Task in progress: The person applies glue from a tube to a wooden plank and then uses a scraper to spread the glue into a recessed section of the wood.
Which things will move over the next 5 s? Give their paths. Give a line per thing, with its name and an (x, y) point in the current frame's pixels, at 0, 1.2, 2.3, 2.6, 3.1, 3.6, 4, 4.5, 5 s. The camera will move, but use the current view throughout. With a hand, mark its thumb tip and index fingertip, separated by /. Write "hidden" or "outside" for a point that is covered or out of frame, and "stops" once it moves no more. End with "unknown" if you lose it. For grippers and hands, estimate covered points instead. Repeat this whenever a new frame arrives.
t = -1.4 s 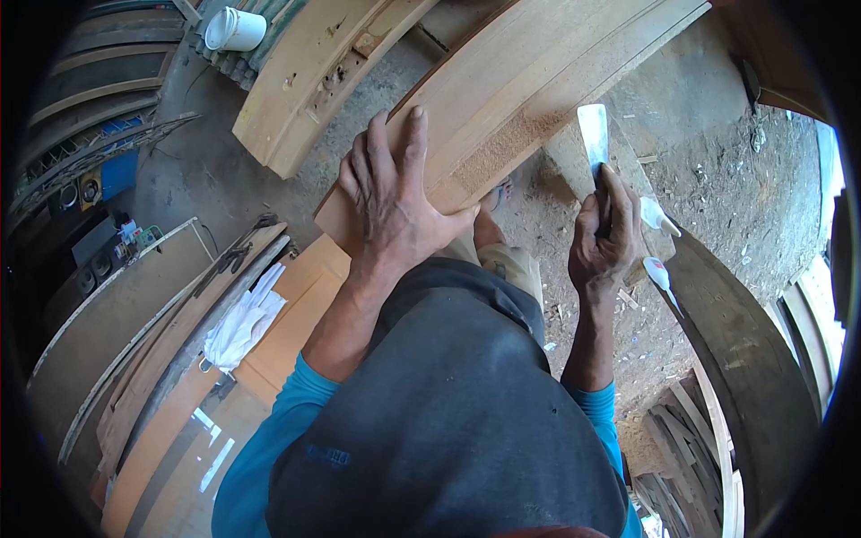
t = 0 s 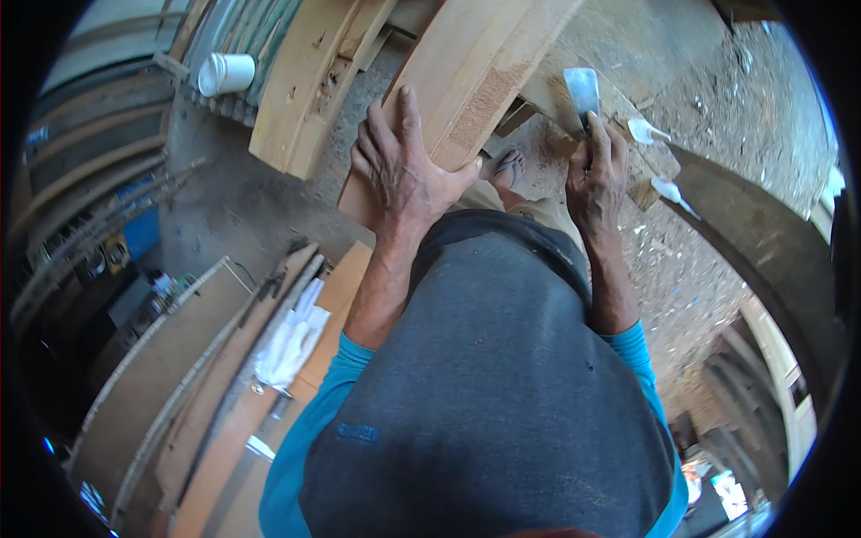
small white glue bottle with long nozzle: (667, 190) (667, 190) (667, 190) (667, 190) (663, 183) (606, 194) (564, 176) (547, 172) (540, 169)
left hand: (466, 161)/(407, 86) (436, 134)/(365, 67) (471, 137)/(408, 66) (476, 137)/(410, 69) (467, 146)/(401, 77) (464, 150)/(401, 81) (471, 151)/(409, 78) stops
right hand: (583, 146)/(591, 114) (472, 283)/(478, 273) (569, 261)/(584, 252) (650, 193)/(694, 190) (647, 174)/(662, 165) (595, 197)/(602, 174) (562, 174)/(561, 158) (548, 166)/(548, 153) (543, 165)/(547, 159)

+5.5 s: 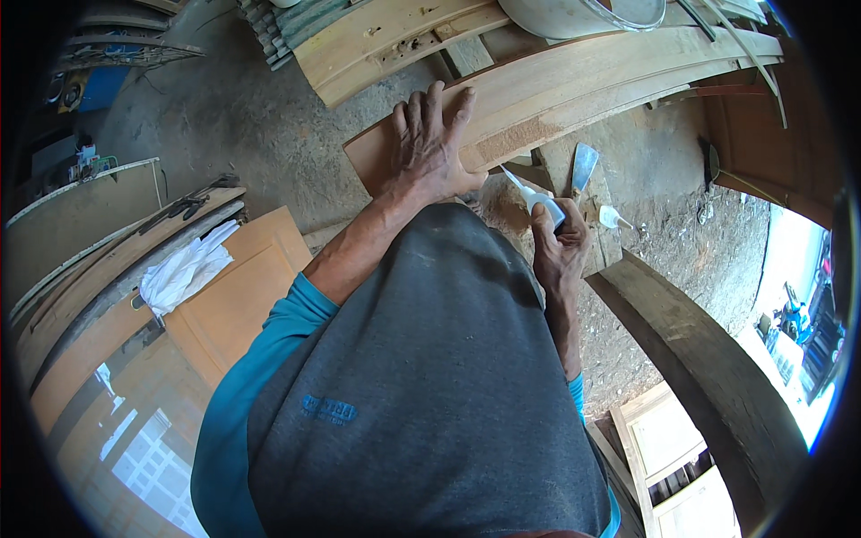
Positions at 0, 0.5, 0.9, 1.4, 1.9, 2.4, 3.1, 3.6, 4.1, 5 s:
small white glue bottle with long nozzle: (541, 203) (540, 203) (545, 201) (548, 199) (552, 198) (545, 200) (556, 196) (556, 196) (560, 195) (571, 187)
right hand: (536, 205)/(536, 208) (534, 203)/(535, 207) (539, 202)/(538, 204) (541, 200)/(541, 198) (544, 197)/(544, 191) (539, 198)/(538, 200) (550, 193)/(549, 199) (549, 195)/(548, 200) (554, 193)/(553, 197) (566, 187)/(564, 194)

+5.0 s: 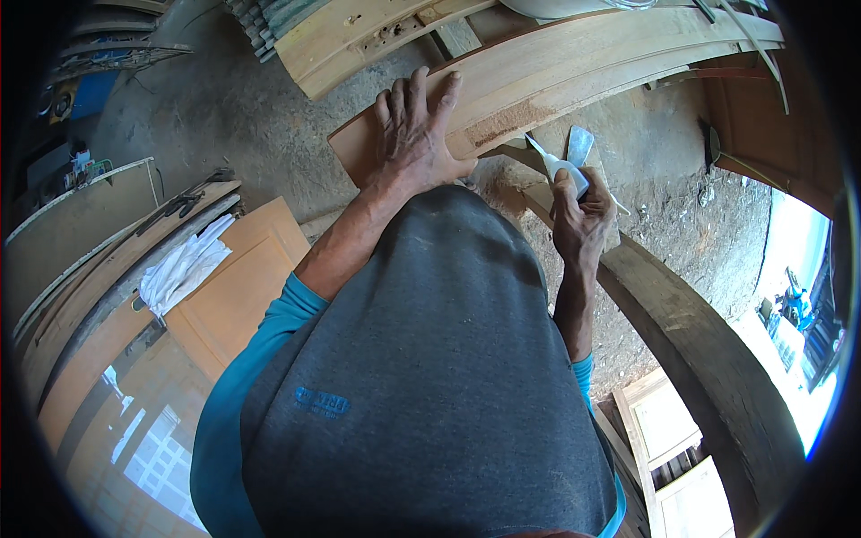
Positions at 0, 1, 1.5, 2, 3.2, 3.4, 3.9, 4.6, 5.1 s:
small white glue bottle with long nozzle: (564, 172) (580, 165) (585, 161) (589, 159) (582, 160) (580, 162) (580, 161) (570, 166) (556, 169)
right hand: (559, 172)/(557, 179) (575, 162)/(574, 163) (583, 155)/(581, 167) (586, 152)/(582, 165) (578, 157)/(577, 161) (574, 161)/(573, 161) (578, 158)/(574, 162) (564, 164)/(563, 166) (551, 170)/(552, 176)

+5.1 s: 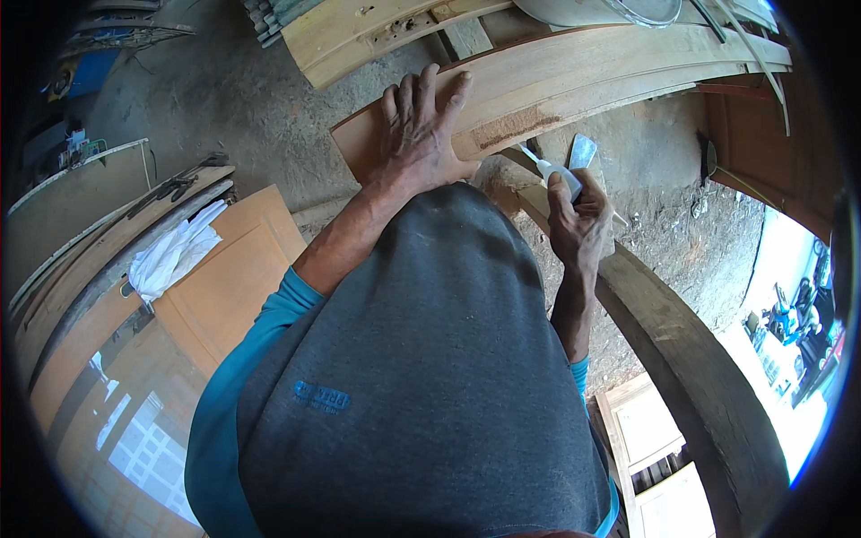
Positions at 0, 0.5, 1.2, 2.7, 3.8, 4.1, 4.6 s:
small white glue bottle with long nozzle: (558, 176) (554, 178) (539, 182) (558, 178) (579, 172) (583, 170) (588, 167)
right hand: (553, 176)/(554, 182) (548, 177)/(550, 184) (532, 184)/(534, 183) (551, 178)/(553, 183) (574, 170)/(572, 169) (578, 167)/(578, 166) (585, 163)/(582, 163)

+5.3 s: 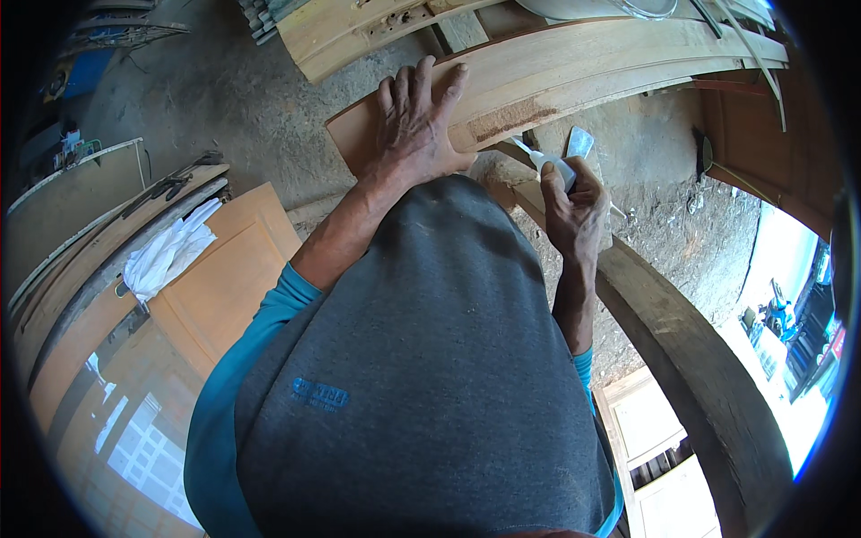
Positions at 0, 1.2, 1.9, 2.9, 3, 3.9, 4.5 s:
small white glue bottle with long nozzle: (553, 167) (545, 172) (533, 175) (584, 165) (584, 165) (602, 156) (537, 150)
right hand: (546, 167)/(548, 174) (538, 172)/(542, 178) (522, 178)/(528, 178) (583, 161)/(578, 163) (582, 161)/(578, 163) (603, 160)/(592, 154) (515, 136)/(510, 134)

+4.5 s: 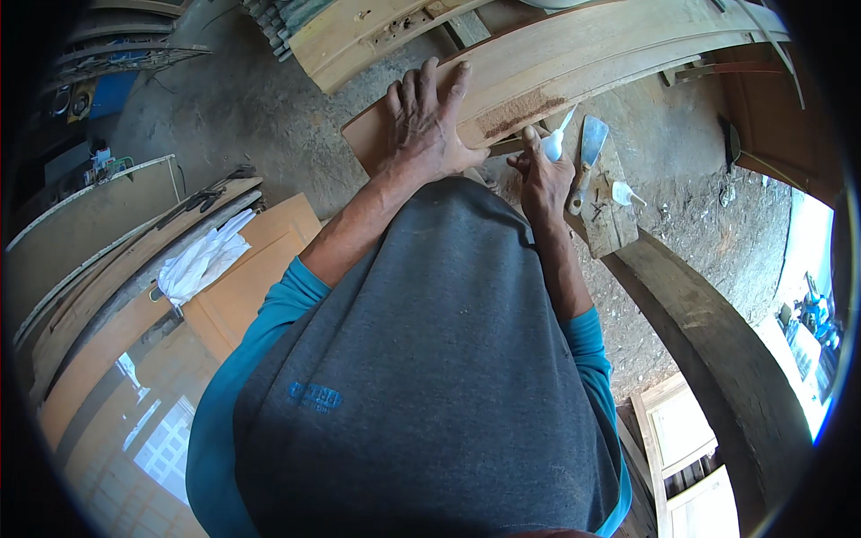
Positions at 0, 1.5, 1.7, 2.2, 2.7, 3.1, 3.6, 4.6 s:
small white glue bottle with long nozzle: (553, 144) (544, 141) (545, 143) (542, 157) (539, 186) (583, 193) (575, 178) (554, 183)
long thin wooden strip: (558, 113) (553, 112) (556, 115) (538, 133) (537, 139) (541, 149) (534, 147) (517, 151)
left hand: (476, 150)/(467, 63) (479, 157)/(465, 61) (479, 163)/(463, 64) (437, 211)/(425, 157) (423, 204)/(426, 187) (419, 208)/(418, 195) (420, 203)/(402, 199) (424, 211)/(405, 200)
right hand: (529, 130)/(526, 130) (522, 130)/(519, 128) (522, 133)/(517, 131) (518, 149)/(512, 144) (518, 176)/(518, 172) (571, 190)/(570, 184) (563, 184)/(572, 174) (553, 178)/(554, 182)

